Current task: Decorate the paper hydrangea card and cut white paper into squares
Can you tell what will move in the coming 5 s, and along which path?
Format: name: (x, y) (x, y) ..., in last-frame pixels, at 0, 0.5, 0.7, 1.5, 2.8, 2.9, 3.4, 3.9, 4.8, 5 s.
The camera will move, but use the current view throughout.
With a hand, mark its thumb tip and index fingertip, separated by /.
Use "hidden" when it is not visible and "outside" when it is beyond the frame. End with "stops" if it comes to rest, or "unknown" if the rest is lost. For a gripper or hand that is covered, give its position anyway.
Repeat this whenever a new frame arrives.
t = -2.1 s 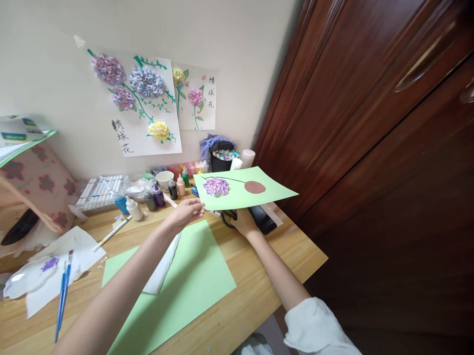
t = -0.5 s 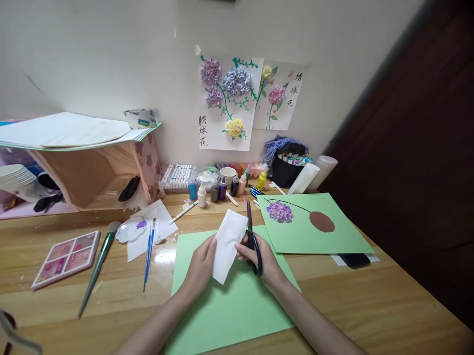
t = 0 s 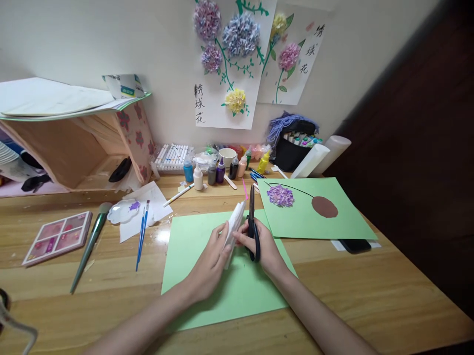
black scissors: (252, 225) (257, 225) (260, 224) (266, 215) (249, 228) (249, 229) (251, 228) (266, 219) stops
folded white tissue paper: (234, 233) (229, 233) (228, 239) (221, 235) (214, 245) (216, 246) (225, 243) (236, 238) (232, 254) (231, 255)
left hand: (231, 245)/(233, 221) (206, 229)/(212, 225) (211, 238)/(211, 219) (248, 247)/(237, 241) (210, 235)/(206, 240) (213, 238)/(208, 243) (228, 224)/(221, 218) (231, 224)/(231, 225) (231, 221)/(229, 235) (232, 222)/(231, 234)
right hand: (232, 233)/(244, 229) (235, 234)/(248, 232) (237, 230)/(249, 229) (251, 218)/(258, 221) (229, 237)/(236, 234) (228, 239)/(237, 234) (227, 240)/(238, 235) (240, 227)/(251, 225) (245, 222)/(253, 221) (244, 223)/(253, 221)

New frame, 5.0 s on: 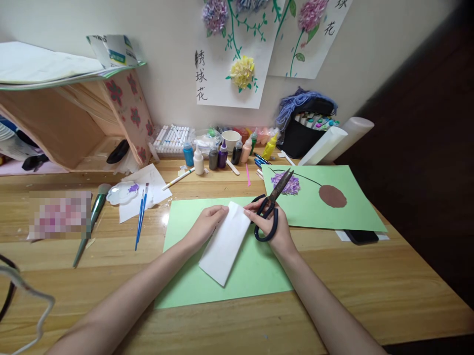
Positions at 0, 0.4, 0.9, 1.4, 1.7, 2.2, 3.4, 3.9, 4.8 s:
black scissors: (270, 204) (266, 204) (263, 205) (264, 205) (266, 206) (272, 203) (265, 207) (277, 204) (236, 235)
folded white tissue paper: (225, 243) (224, 245) (224, 248) (222, 246) (223, 242) (239, 220) (234, 213) (236, 219) (194, 169)
left hand: (231, 208)/(230, 220) (235, 212)/(233, 217) (233, 208)/(231, 216) (236, 210)/(232, 218) (239, 215)/(232, 216) (242, 216)/(237, 220) (232, 208)/(232, 212) (237, 209)/(236, 209) (191, 159)/(190, 162)
right hand: (245, 209)/(254, 208) (243, 211)/(253, 209) (244, 214)/(251, 211) (244, 215)/(250, 212) (244, 211)/(251, 208) (248, 207)/(253, 206) (242, 214)/(252, 211) (248, 206)/(260, 207) (261, 224)/(229, 258)

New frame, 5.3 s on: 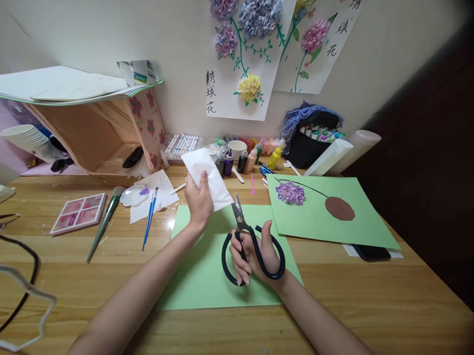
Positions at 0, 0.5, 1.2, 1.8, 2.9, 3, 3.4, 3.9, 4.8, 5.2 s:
black scissors: (244, 234) (246, 233) (249, 231) (249, 232) (246, 226) (246, 225) (247, 226) (250, 224) (255, 220) (259, 216)
folded white tissue paper: (208, 179) (209, 180) (214, 185) (213, 182) (216, 187) (217, 190) (223, 193) (228, 198) (237, 204) (241, 207)
left hand: (204, 172)/(204, 171) (203, 171)/(206, 172) (211, 172)/(214, 176) (211, 172)/(213, 172) (214, 180)/(214, 179) (216, 181)/(215, 181) (221, 185)/(220, 185) (227, 188)/(228, 191) (239, 194)/(237, 206) (243, 197)/(240, 209)
right hand: (269, 220)/(239, 250) (270, 219)/(245, 251) (276, 221)/(247, 251) (275, 219)/(247, 253) (266, 210)/(242, 236) (268, 210)/(241, 237) (266, 212)/(241, 236) (271, 212)/(241, 233) (272, 212)/(245, 229) (276, 209)/(248, 227)

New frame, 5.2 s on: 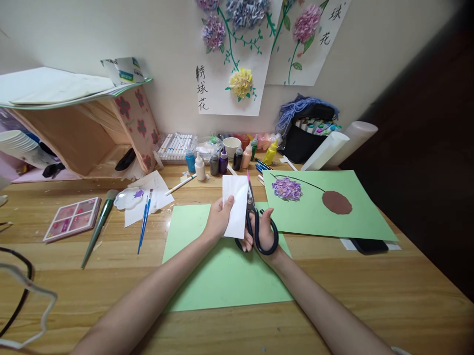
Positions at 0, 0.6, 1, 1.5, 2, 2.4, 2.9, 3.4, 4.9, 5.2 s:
black scissors: (253, 215) (270, 206) (268, 207) (267, 209) (253, 217) (232, 238) (234, 235) (234, 237) (239, 235) (239, 235)
folded white tissue paper: (236, 206) (235, 204) (237, 202) (234, 193) (215, 177) (209, 173) (213, 177) (213, 175) (226, 184) (227, 186)
left hand: (237, 196)/(235, 208) (233, 196)/(234, 205) (233, 194)/(237, 201) (232, 192)/(232, 199) (216, 179)/(217, 180) (209, 173)/(209, 176) (214, 177)/(215, 183) (212, 176)/(213, 182) (227, 184)/(227, 185) (222, 184)/(223, 197)
right hand: (270, 207)/(243, 226) (244, 211)/(254, 211) (240, 214)/(253, 213) (241, 214)/(251, 214) (256, 211)/(238, 226) (249, 235)/(223, 251) (247, 235)/(225, 248) (236, 245)/(231, 249) (240, 241)/(233, 245) (241, 240)/(231, 245)

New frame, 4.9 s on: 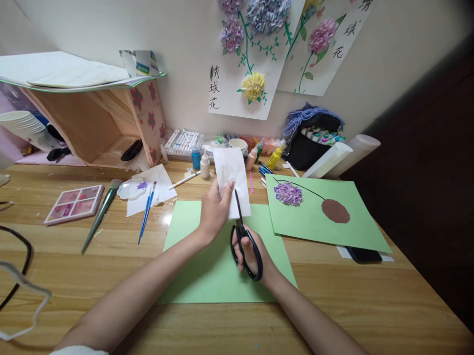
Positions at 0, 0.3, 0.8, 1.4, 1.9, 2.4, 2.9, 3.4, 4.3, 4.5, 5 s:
black scissors: (241, 233) (241, 233) (245, 230) (247, 228) (242, 233) (239, 231) (244, 231) (244, 231) (246, 229) (246, 228) (249, 225)
folded white tissue paper: (233, 182) (233, 184) (236, 187) (239, 191) (227, 197) (226, 200) (231, 205) (233, 206) (235, 211) (236, 212) (238, 215)
left hand: (233, 182)/(232, 183) (229, 182)/(228, 195) (234, 185)/(232, 198) (237, 189)/(234, 203) (221, 176)/(221, 187) (224, 181)/(222, 192) (229, 182)/(229, 189) (231, 185)/(232, 190) (236, 189)/(235, 196) (236, 189)/(235, 198) (240, 192)/(241, 200)
right hand: (243, 237)/(234, 242) (245, 237)/(232, 242) (245, 234)/(235, 239) (248, 232)/(238, 237) (244, 237)/(232, 244) (256, 228)/(228, 245) (251, 233)/(229, 243) (246, 234)/(229, 238) (239, 230)/(229, 233) (244, 230)/(229, 234) (243, 228)/(231, 229)

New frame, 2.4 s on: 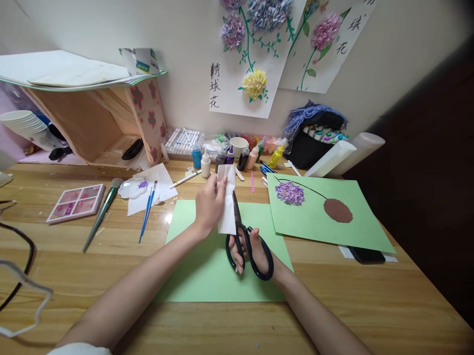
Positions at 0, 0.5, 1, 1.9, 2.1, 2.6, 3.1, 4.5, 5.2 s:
black scissors: (240, 231) (244, 231) (245, 230) (247, 229) (247, 228) (250, 225) (253, 222) (267, 212) (260, 216)
folded white tissue paper: (227, 199) (232, 205) (234, 206) (236, 210) (237, 211) (239, 214) (242, 218) (242, 206) (230, 189)
left hand: (225, 180)/(223, 191) (230, 181)/(230, 189) (232, 184)/(232, 189) (236, 188)/(236, 195) (236, 188)/(236, 197) (241, 192)/(241, 199) (244, 194)/(243, 207) (244, 192)/(240, 204) (230, 182)/(227, 191)
right hand: (257, 227)/(229, 244) (252, 232)/(230, 242) (246, 233)/(230, 238) (240, 229)/(230, 233) (245, 229)/(230, 233) (244, 227)/(232, 228) (254, 225)/(237, 225) (243, 218)/(250, 218) (242, 217)/(242, 221)

